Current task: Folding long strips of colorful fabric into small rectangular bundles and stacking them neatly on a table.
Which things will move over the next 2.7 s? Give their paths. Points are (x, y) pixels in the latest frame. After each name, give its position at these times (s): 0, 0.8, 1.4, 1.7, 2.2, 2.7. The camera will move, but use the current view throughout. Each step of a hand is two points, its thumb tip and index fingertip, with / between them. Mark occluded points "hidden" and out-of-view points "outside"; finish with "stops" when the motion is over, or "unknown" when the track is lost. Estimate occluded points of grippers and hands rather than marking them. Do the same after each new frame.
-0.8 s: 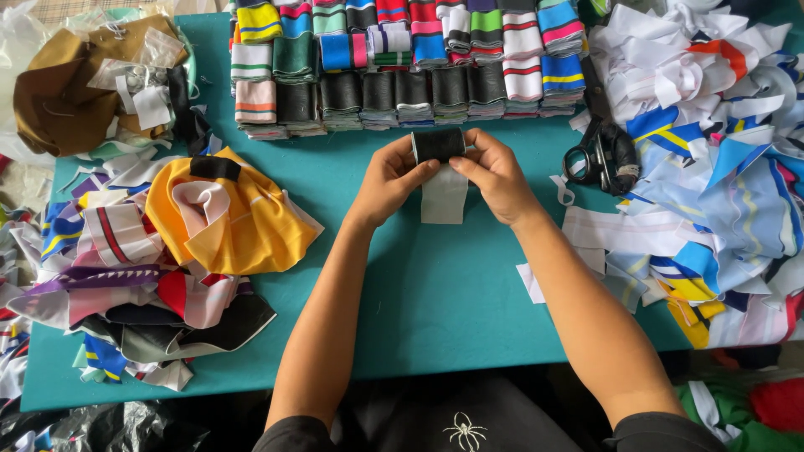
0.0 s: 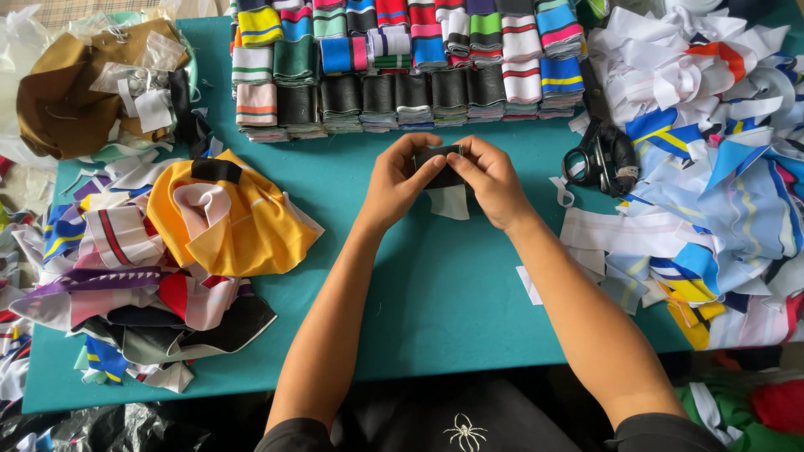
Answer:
black fabric strip with white backing: (443, 173) (445, 166) (448, 161) (448, 173) (445, 172) (448, 155)
left hand: (442, 158)/(440, 139) (460, 160)/(451, 164) (437, 161)/(441, 162) (432, 155)/(445, 159) (442, 159)/(442, 146) (433, 150)/(434, 148)
right hand: (452, 154)/(447, 160) (461, 146)/(454, 151) (458, 157)/(458, 150) (475, 156)/(459, 149) (450, 163)/(449, 159) (455, 149)/(454, 149)

